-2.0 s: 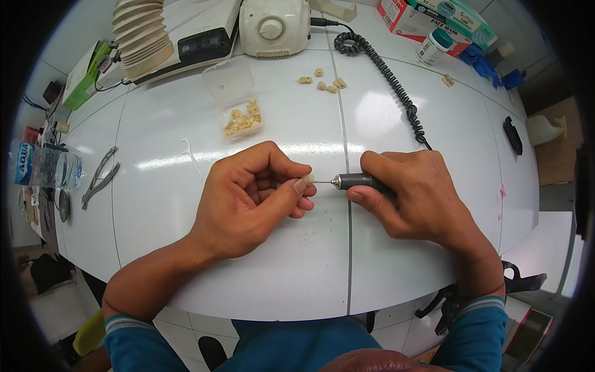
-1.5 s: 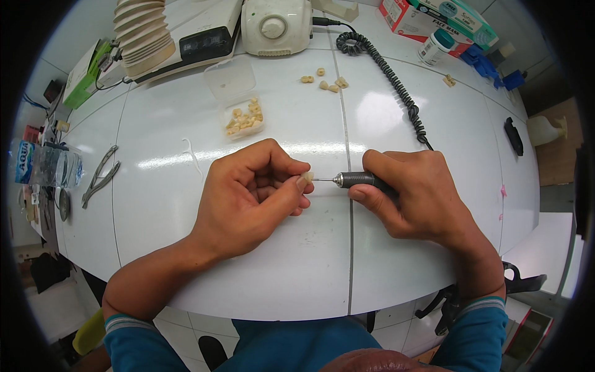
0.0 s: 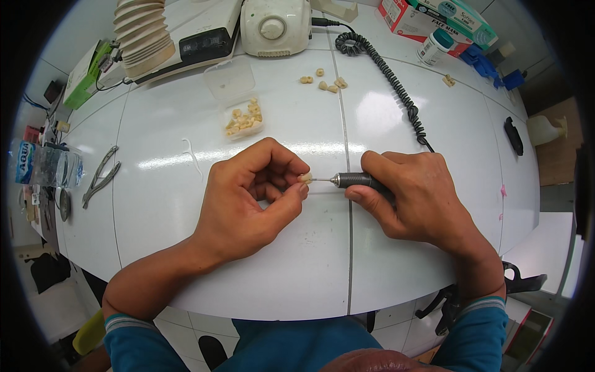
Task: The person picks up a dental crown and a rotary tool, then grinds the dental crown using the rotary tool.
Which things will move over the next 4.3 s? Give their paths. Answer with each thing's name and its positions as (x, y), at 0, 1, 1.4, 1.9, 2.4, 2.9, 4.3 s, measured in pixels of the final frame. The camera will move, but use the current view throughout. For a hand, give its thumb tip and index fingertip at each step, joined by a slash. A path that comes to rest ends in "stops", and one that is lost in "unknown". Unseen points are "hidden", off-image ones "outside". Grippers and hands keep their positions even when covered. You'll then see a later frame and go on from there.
small ivory dental crown: (305, 178) (306, 184) (305, 186) (305, 187) (303, 160) hidden (333, 150)
black corded rotary tool handpiece: (366, 180) (364, 184) (364, 185) (364, 187) (388, 137) (390, 124) (388, 162)
left hand: (301, 191)/(300, 172) (299, 195)/(310, 177) (298, 195)/(309, 179) (299, 196)/(312, 182) (302, 171)/(302, 160) (340, 138)/(337, 138) (330, 162)/(332, 141)
right hand: (350, 193)/(377, 182) (347, 197)/(375, 183) (348, 198)/(376, 184) (349, 199)/(375, 184) (373, 143)/(394, 154) (377, 126)/(396, 144) (369, 172)/(399, 167)

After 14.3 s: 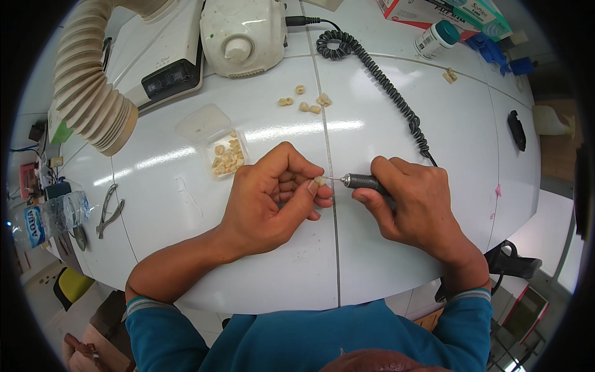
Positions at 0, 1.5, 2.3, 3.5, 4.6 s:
left hand: (313, 184)/(316, 174) (318, 191)/(323, 177) (317, 191)/(329, 163) (315, 192)/(318, 170) (314, 192)/(318, 172)

